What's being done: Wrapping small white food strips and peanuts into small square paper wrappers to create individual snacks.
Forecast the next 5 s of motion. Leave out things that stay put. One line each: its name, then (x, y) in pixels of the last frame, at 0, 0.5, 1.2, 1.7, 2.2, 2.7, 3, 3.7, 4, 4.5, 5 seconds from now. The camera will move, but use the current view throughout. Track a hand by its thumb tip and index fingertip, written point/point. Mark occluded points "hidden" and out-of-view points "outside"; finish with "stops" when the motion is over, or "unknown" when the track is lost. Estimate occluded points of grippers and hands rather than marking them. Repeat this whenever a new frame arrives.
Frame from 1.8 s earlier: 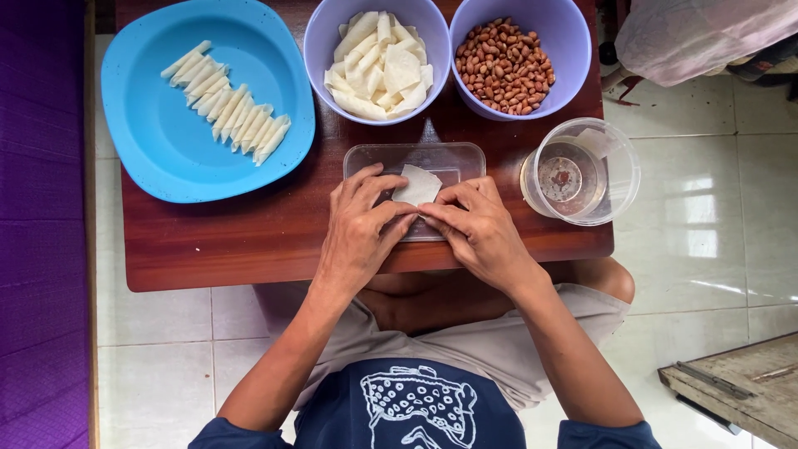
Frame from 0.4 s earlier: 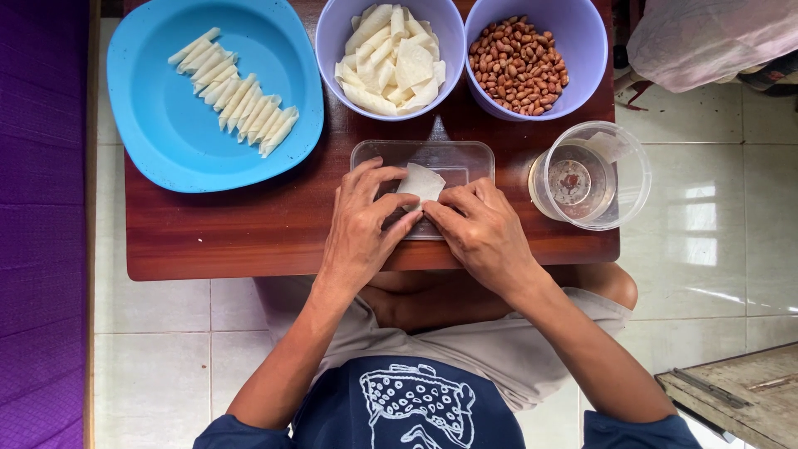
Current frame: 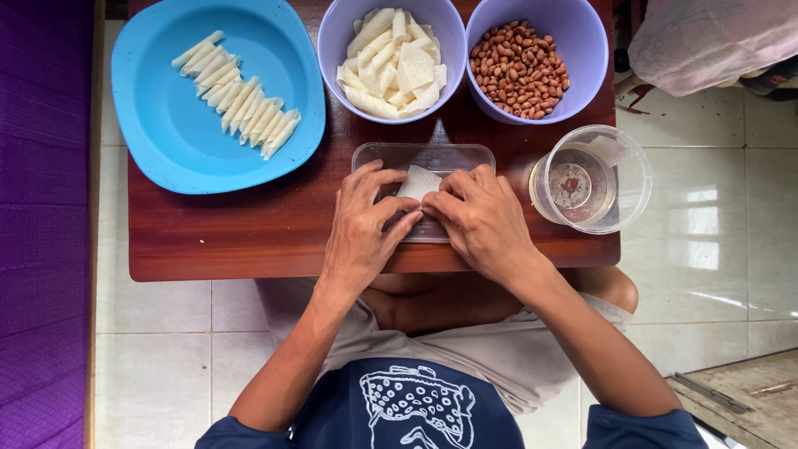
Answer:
small white square wrapper: (419, 185) (418, 183) (417, 185) (417, 184) (415, 181) (415, 182) (406, 179) (405, 167) (428, 173) (420, 178) (416, 180)
left hand: (420, 212)/(416, 208) (418, 210)/(413, 206) (415, 209)/(412, 205) (413, 206)/(411, 205) (411, 201)/(408, 194) (404, 194)/(401, 184) (384, 181)/(386, 165) (384, 182)/(384, 156) (431, 194)/(425, 179) (430, 191)/(419, 169) (426, 190)/(424, 181)
right hand: (428, 203)/(428, 202) (428, 207)/(429, 203) (431, 208)/(420, 201) (425, 203)/(420, 202) (423, 201)/(415, 187) (424, 200)/(415, 188) (417, 185)/(411, 170) (419, 171)/(414, 166) (433, 185)/(425, 180) (436, 196)/(415, 186) (435, 193)/(417, 188)

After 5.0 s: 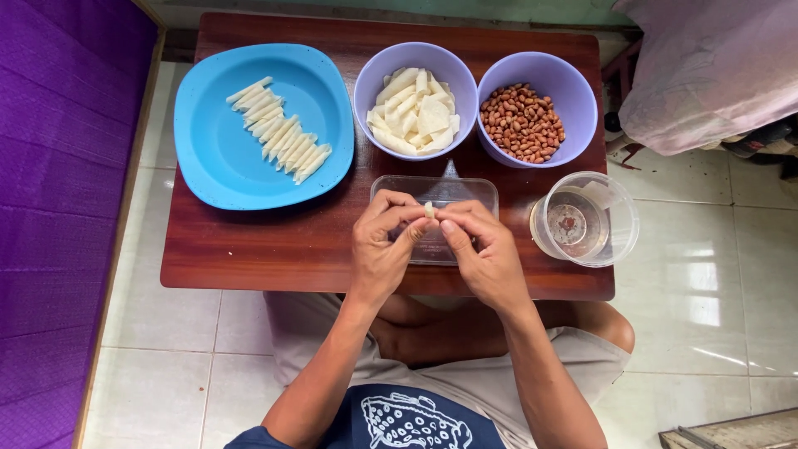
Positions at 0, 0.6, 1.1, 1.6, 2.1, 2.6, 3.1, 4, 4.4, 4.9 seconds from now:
small white square wrapper: (429, 211) (434, 217) (426, 220) (410, 230) (350, 209) (292, 197) (221, 133) (249, 130) stops
left hand: (438, 220)/(436, 212) (438, 223)/(424, 226) (434, 238)/(438, 215) (405, 234)/(408, 226) (329, 200)/(316, 179) (301, 228)/(291, 209) (214, 145)/(211, 130) (236, 132)/(233, 126) (382, 148)/(389, 151) (392, 159)/(386, 162)
right hand: (445, 223)/(429, 218) (434, 231)/(426, 221) (429, 227)/(426, 234) (415, 232)/(407, 237) (361, 212)/(354, 213) (303, 197)/(298, 197) (233, 123)/(243, 134) (268, 138)/(257, 135) (441, 176)/(429, 157) (445, 186)/(438, 157)

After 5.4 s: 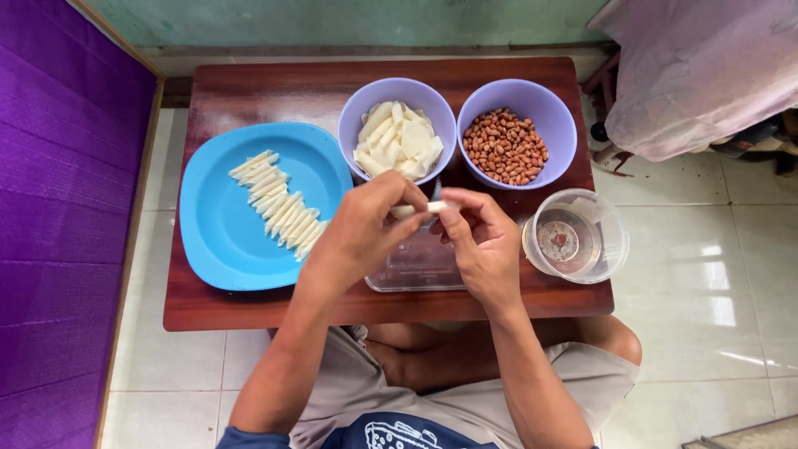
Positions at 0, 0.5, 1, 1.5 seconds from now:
small white square wrapper: (420, 208) (429, 242) (427, 233) (421, 233)
left hand: (424, 221)/(420, 210) (433, 231)/(440, 228) (423, 222)/(428, 220) (418, 227)/(421, 224)
right hand: (449, 210)/(443, 194) (445, 226)/(446, 210) (431, 231)/(433, 205) (425, 245)/(426, 226)

